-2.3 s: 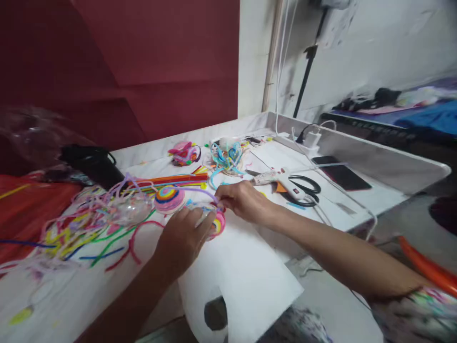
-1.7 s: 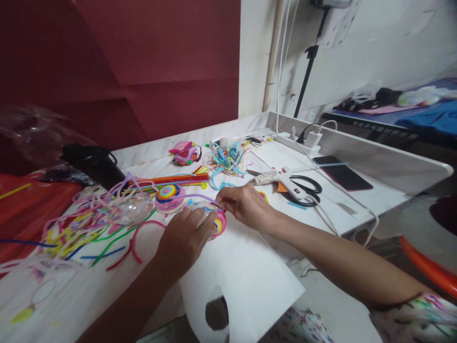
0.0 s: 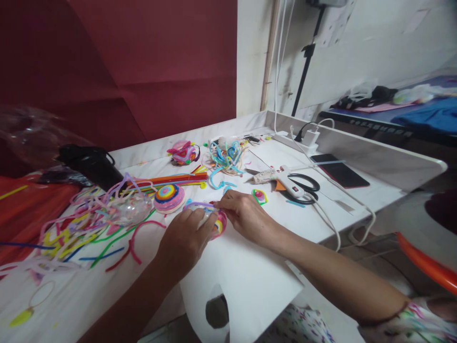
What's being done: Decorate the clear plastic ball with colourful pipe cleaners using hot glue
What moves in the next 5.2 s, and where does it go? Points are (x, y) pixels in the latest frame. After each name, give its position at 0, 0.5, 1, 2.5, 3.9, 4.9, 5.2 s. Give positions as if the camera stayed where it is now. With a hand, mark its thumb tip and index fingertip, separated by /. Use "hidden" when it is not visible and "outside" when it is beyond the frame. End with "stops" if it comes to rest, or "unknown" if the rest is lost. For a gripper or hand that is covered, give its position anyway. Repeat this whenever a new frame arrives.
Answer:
plastic ball decorated with rainbow pipe cleaners: (214, 221) (212, 222) (212, 220) (201, 226) (203, 228) stops
light purple pipe cleaner: (201, 205) (207, 206) (208, 205) (194, 210) (191, 213) (194, 216) (195, 215)
left hand: (213, 227)/(216, 216) (211, 227)/(216, 215) (209, 227)/(215, 216) (182, 209)/(189, 199) (192, 212)/(196, 200) (191, 219)/(188, 227) (188, 220)/(186, 226)
right hand: (222, 208)/(218, 220) (223, 209)/(212, 215) (224, 205)/(212, 197) (206, 211)/(212, 213) (211, 215)/(213, 217) stops

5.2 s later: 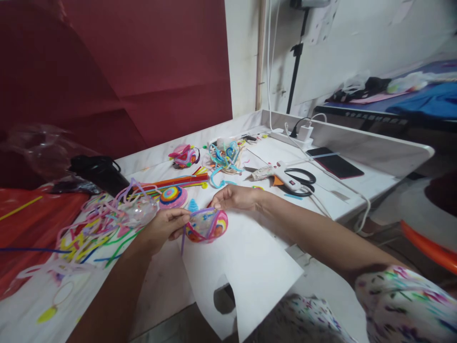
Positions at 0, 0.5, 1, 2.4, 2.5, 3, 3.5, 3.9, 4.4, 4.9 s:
plastic ball decorated with rainbow pipe cleaners: (207, 225) (204, 221) (209, 219) (215, 218) stops
light purple pipe cleaner: (198, 212) (195, 208) (206, 208) stops
white hot glue gun: (277, 172) (277, 172) (277, 172) (277, 172) (277, 172) (277, 172) (277, 172) (277, 172) (271, 169) (279, 163)
left hand: (192, 217)/(191, 223) (186, 212)/(182, 210) (210, 218)/(205, 206) (215, 210)/(215, 204) stops
right hand: (215, 210)/(213, 212) (210, 212)/(212, 209) (204, 211)/(211, 209) (214, 204)/(217, 205) (215, 203)/(217, 205) (214, 208)/(215, 205) (227, 199)/(224, 199) (280, 174)/(276, 168) (276, 179)/(279, 170) (276, 169)/(290, 165)

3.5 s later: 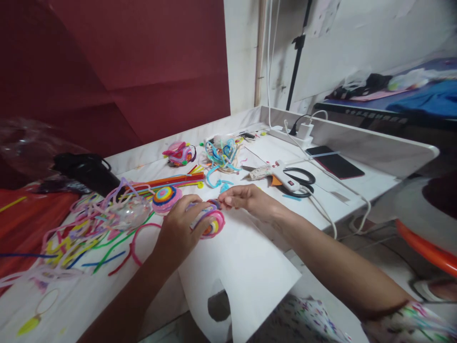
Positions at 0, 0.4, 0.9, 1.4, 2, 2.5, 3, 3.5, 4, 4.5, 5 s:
white hot glue gun: (275, 172) (275, 172) (270, 169) (277, 164) (270, 199) (264, 201) stops
right hand: (222, 202)/(220, 201) (279, 175)/(274, 168) (274, 179)/(278, 170) (275, 170)/(290, 165) (271, 214)/(265, 221) (262, 216)/(255, 217) (260, 215)/(255, 219) (259, 216)/(261, 226) (258, 216)/(264, 233) (259, 217)/(265, 233) (260, 217)/(257, 227)

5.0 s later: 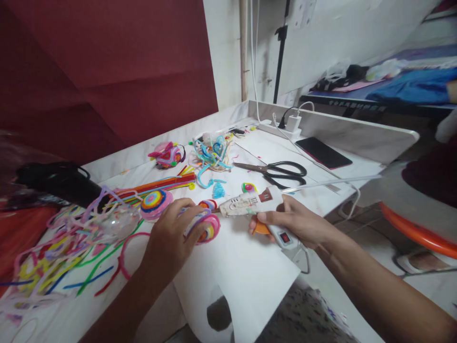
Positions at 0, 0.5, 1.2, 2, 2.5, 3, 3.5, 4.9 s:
white hot glue gun: (257, 203) (258, 205) (267, 194) (261, 176) stops
left hand: (204, 220)/(205, 213) (205, 219)/(205, 212) (204, 220)/(204, 212) (203, 220)/(205, 215) (204, 220)/(205, 215) (205, 221)/(206, 217) (206, 220)/(205, 213) (194, 218)/(189, 214)
right hand: (255, 218)/(252, 227) (258, 219)/(254, 226) (265, 202)/(261, 205) (257, 176)/(270, 179) (211, 209)/(214, 209) (207, 219)/(210, 213) (208, 219)/(212, 216) (211, 223)/(213, 221)

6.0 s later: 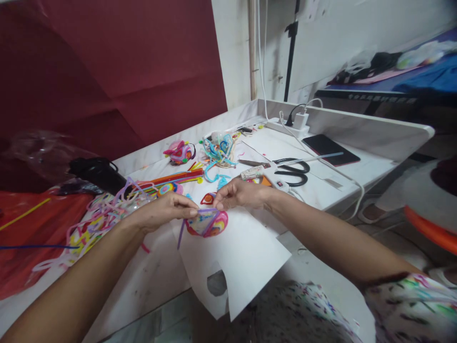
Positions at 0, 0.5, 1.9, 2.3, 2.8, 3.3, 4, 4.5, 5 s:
plastic ball decorated with rainbow pipe cleaners: (207, 222) (204, 212) (209, 226) (209, 225) (209, 224) (209, 223) (212, 222) (210, 225) (210, 226)
light purple pipe cleaner: (199, 211) (196, 204) (201, 212) (199, 210) (199, 207) (195, 208) (207, 208) stops
left hand: (200, 214)/(201, 218) (198, 207)/(197, 213) (203, 214)/(203, 219) (202, 212)/(206, 212) (200, 209)/(198, 206) (192, 208)/(194, 208) (215, 227)/(202, 209) (209, 218)/(202, 210) (208, 219)/(202, 209)
right hand: (216, 212)/(215, 210) (236, 181)/(235, 185) (217, 213)/(215, 204) (217, 213)/(217, 197) (219, 214)/(223, 195) (220, 214)/(224, 194) (217, 214)/(225, 193) (215, 215)/(224, 197) (217, 213)/(220, 203)

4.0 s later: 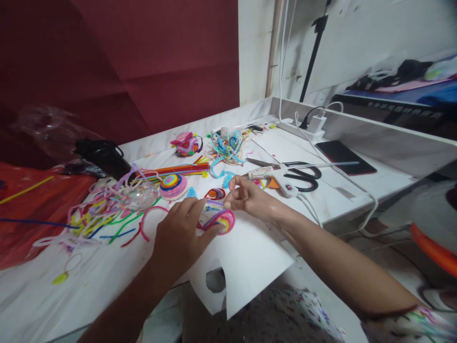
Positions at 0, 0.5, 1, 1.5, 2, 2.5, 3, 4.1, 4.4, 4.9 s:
plastic ball decorated with rainbow pipe cleaners: (216, 218) (213, 221) (213, 222) (211, 222) (212, 224) (212, 227) (214, 226) (221, 218) stops
light purple pipe cleaner: (213, 203) (212, 203) (213, 204) (210, 205) (212, 208) (213, 210) (215, 210) (223, 202) stops
white hot glue gun: (272, 174) (272, 174) (272, 174) (272, 174) (268, 172) (266, 174) (291, 164) (277, 198) (272, 199) (268, 200)
left hand: (219, 224)/(207, 203) (213, 213)/(207, 205) (212, 214)/(207, 204) (210, 214)/(205, 203) (210, 216)/(206, 203) (210, 219)/(205, 206) (211, 220)/(208, 207) (220, 212)/(216, 201) stops
right hand: (223, 210)/(232, 190) (221, 211)/(231, 193) (223, 209)/(226, 200) (265, 187)/(259, 185) (276, 183)/(285, 179) (279, 186)/(281, 179) (284, 195)/(287, 193) (282, 228)/(275, 232) (279, 227)/(270, 226) (278, 228)/(273, 231)

